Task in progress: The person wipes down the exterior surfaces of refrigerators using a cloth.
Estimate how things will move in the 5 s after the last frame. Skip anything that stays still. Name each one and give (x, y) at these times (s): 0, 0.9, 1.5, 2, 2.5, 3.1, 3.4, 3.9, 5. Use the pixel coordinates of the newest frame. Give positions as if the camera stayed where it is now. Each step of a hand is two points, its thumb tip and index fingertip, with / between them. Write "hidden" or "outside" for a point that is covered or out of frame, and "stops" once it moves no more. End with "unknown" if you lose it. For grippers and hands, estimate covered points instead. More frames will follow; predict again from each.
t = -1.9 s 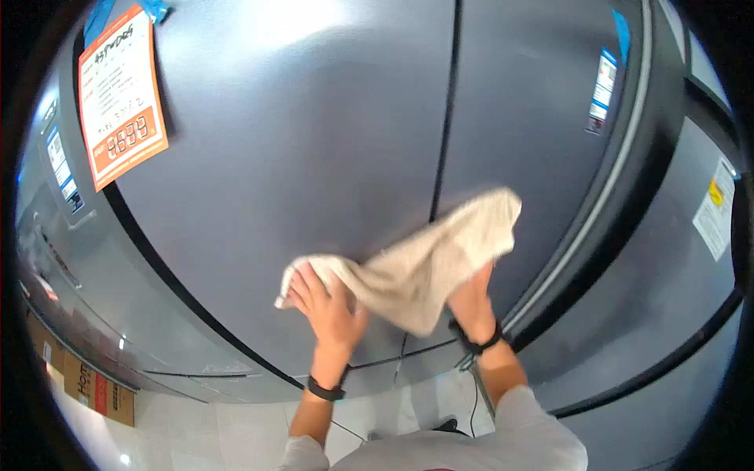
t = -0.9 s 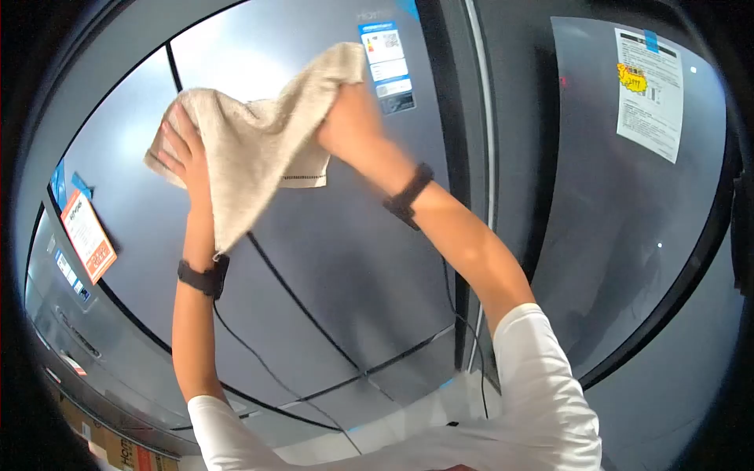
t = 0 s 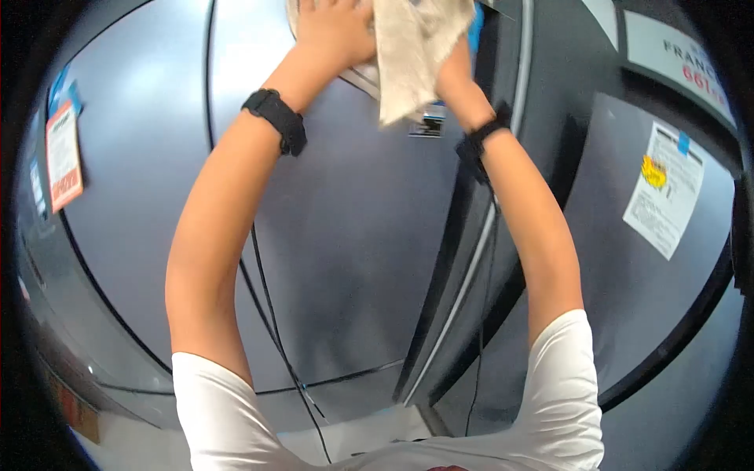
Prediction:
beige cleaning cloth: (403, 41) (113, 223) (86, 252) (83, 264) (106, 305) (135, 308) (137, 316) (150, 345) (181, 374)
left hand: (382, 24)/outside (106, 228)/(82, 207) (85, 244)/(64, 224) (83, 264)/(66, 244) (95, 295)/(80, 277) (123, 308)/(125, 291) (128, 311)/(135, 300) (139, 334)/(146, 320) (175, 385)/(174, 373)
right hand: (406, 36)/(422, 16) (111, 220)/(103, 180) (93, 248)/(81, 215) (91, 257)/(95, 239) (116, 297)/(102, 261) (142, 331)/(143, 312) (146, 331)/(147, 313) (157, 353)/(160, 341) (182, 358)/(192, 343)

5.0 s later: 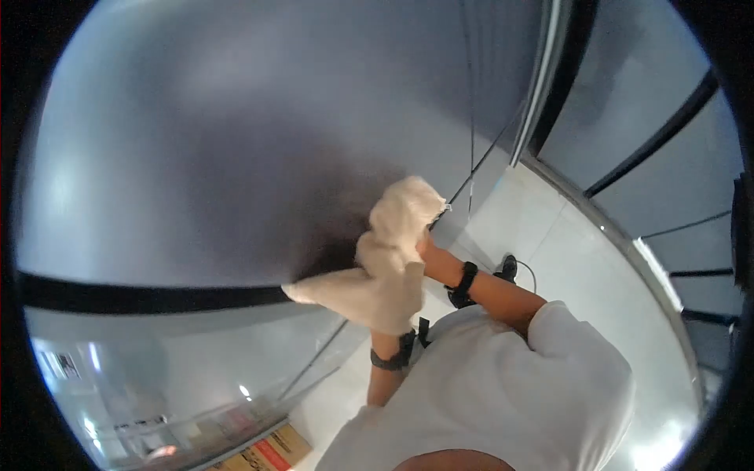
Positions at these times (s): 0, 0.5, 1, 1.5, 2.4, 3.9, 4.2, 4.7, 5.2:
beige cleaning cloth: (383, 265) (412, 189) (467, 136) (493, 59) outside (551, 66) (519, 63) (527, 122) (510, 130)
left hand: (382, 289)/(360, 281) (413, 210)/(373, 200) (441, 145)/(403, 137) (471, 74)/(422, 64) outside (518, 33)/(498, 32) (500, 49)/(488, 53) (525, 113)/(502, 123) (530, 136)/(518, 126)
right hand: (377, 240)/(376, 204) (427, 154)/(436, 114) (485, 126)/(489, 80) (504, 36)/outside outside (544, 72)/(535, 60) (534, 92)/(525, 80) (532, 103)/(526, 96) (517, 134)/(513, 118)

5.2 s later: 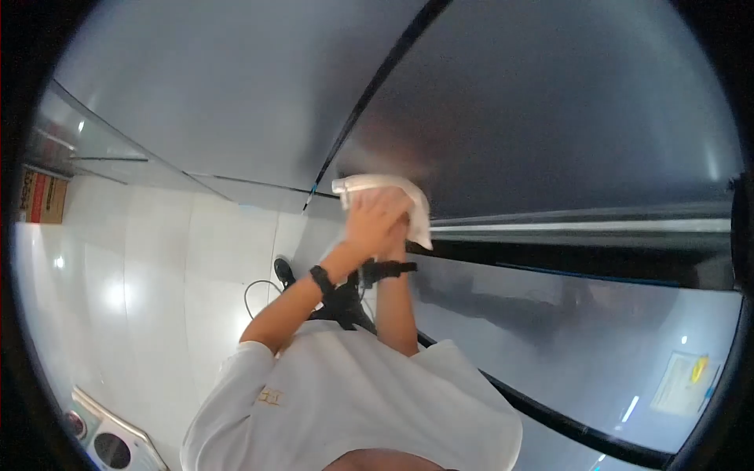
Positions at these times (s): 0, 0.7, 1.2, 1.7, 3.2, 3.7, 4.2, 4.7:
beige cleaning cloth: (391, 194) (334, 197) (243, 175) (58, 144) hidden hidden hidden hidden
right hand: (387, 206)/(410, 191) (374, 193)/(412, 165) (246, 196)/(261, 153) unknown

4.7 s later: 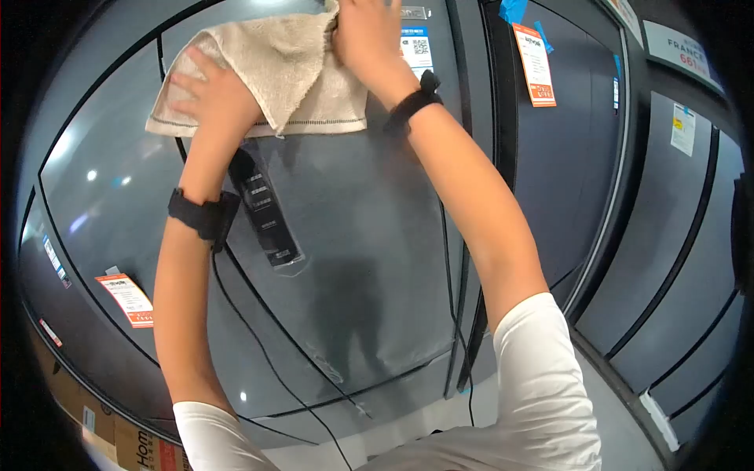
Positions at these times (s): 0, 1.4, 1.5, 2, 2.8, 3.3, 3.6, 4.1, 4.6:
beige cleaning cloth: (277, 71) (88, 192) (77, 203) (105, 326) (172, 361) (193, 348) (242, 402) (232, 373) (283, 353)
left hand: (260, 85)/(229, 52) (84, 189)/(69, 168) (70, 187)/(56, 166) (123, 328)/(105, 311) (163, 354)/(149, 342) (199, 364)/(163, 342) (247, 403)/(203, 384) (239, 390)/(200, 360) (264, 359)/(247, 332)
right hand: (336, 18)/outside (83, 154)/(83, 121) (70, 170)/(67, 140) (104, 318)/(92, 295) (180, 356)/(167, 335) (195, 342)/(199, 322) (261, 401)/(258, 386) (250, 345)/(249, 326) (328, 326)/(352, 314)

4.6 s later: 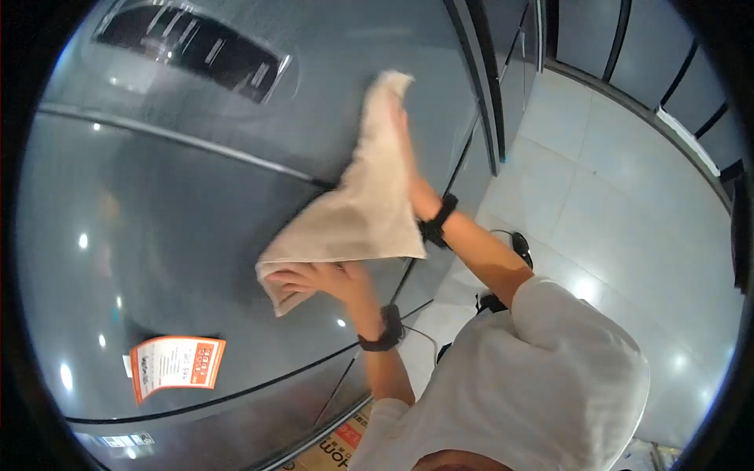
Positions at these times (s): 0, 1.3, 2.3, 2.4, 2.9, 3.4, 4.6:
beige cleaning cloth: (353, 214) (463, 118) (386, 216) (400, 221) (397, 248) (395, 258) (357, 206)
left hand: (341, 244)/(297, 237) (466, 118)/(466, 93) (391, 220)/(356, 237) (402, 232)/(371, 245) (401, 250)/(387, 256) (395, 255)/(382, 259) (372, 216)/(319, 229)
right hand: (371, 140)/(384, 103) (461, 117)/(452, 114) (383, 203)/(372, 154) (400, 203)/(389, 170) (406, 240)/(381, 225) (406, 246)/(380, 247) (368, 155)/(349, 110)

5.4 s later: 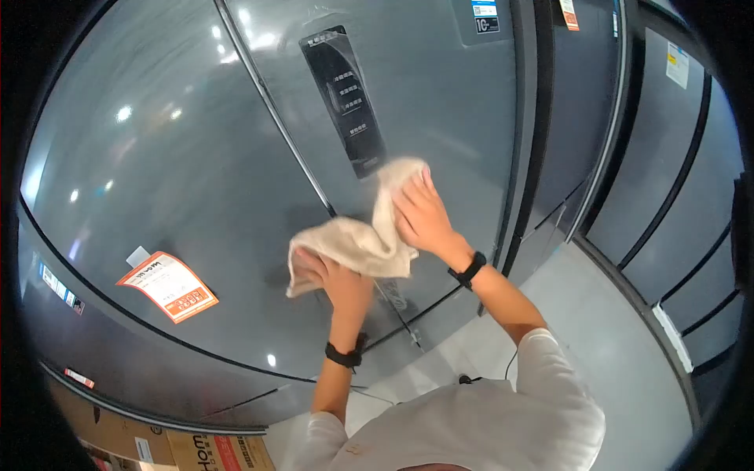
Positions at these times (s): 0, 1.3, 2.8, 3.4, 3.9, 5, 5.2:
beige cleaning cloth: (365, 238) (353, 135) (348, 161) (292, 231) (174, 340) (113, 378) (125, 391)
left hand: (370, 254)/(328, 233) (310, 151)/(293, 109) (334, 173)/(323, 133) (297, 242)/(268, 213) (178, 355)/(163, 344) (110, 382)/(102, 379) (118, 388)/(111, 388)
right hand: (397, 212)/(393, 193) (396, 86)/(387, 54) (384, 149)/(368, 122) (321, 229)/(300, 199) (172, 320)/(155, 293) (115, 381)/(105, 367) (133, 391)/(129, 385)

